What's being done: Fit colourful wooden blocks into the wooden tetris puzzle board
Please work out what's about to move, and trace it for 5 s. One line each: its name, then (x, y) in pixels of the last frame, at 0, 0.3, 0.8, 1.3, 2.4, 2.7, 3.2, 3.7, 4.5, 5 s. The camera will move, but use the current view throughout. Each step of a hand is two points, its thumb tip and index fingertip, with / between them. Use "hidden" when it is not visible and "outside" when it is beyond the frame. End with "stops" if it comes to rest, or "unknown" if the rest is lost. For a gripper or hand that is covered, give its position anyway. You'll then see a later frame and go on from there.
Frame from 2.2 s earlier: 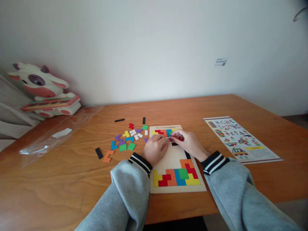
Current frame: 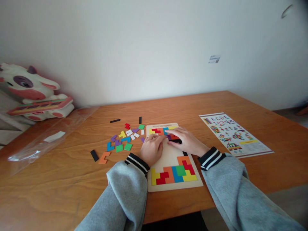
yellow T-shaped wooden block: (122, 134) (122, 134) (122, 134) (126, 136) (126, 137) (127, 131) (156, 140) (164, 138) stops
left hand: (161, 143)/(167, 138) (154, 138)/(159, 133) (126, 134)/(126, 131) (126, 137)/(125, 129) (127, 141)/(127, 134) (129, 133)/(128, 130) (157, 142)/(157, 136) (161, 148)/(164, 143) (155, 141)/(159, 138) (140, 135)/(137, 129)
right hand: (169, 141)/(164, 133) (168, 141)/(165, 134) (170, 137)/(167, 132) (171, 134)/(169, 129) (171, 135)/(169, 130) (171, 135)/(168, 130) (171, 135)/(168, 129) (171, 135)/(167, 131) (169, 138)/(166, 134) (170, 138)/(166, 134)

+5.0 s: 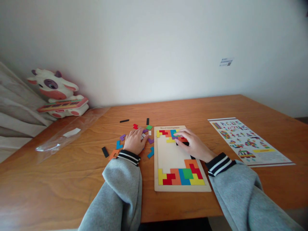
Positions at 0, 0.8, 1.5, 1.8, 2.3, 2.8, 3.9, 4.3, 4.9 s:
red Z-shaped wooden block: (135, 126) (134, 129) (134, 132) (135, 132) (134, 132) hidden (132, 138) (134, 138) (141, 134)
left hand: (147, 135)/(145, 129) (145, 132)/(143, 127) (137, 132)/(136, 129) (138, 133)/(136, 128) (138, 133)/(137, 130) (141, 134)/(139, 129) (132, 141)/(133, 139) (134, 141)/(136, 135) (142, 136)/(144, 134)

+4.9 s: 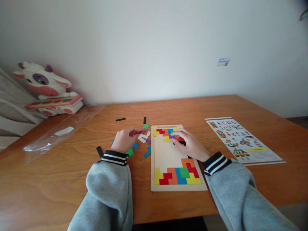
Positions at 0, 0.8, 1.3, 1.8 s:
red Z-shaped wooden block: (138, 133) (162, 136) stops
left hand: (139, 135)/(140, 133) (161, 134)/(162, 133) (163, 143)/(166, 141) (156, 138)/(161, 135)
right hand: (174, 140)/(171, 136) (174, 140)/(171, 136) (173, 141)/(169, 138) (171, 144)/(167, 144)

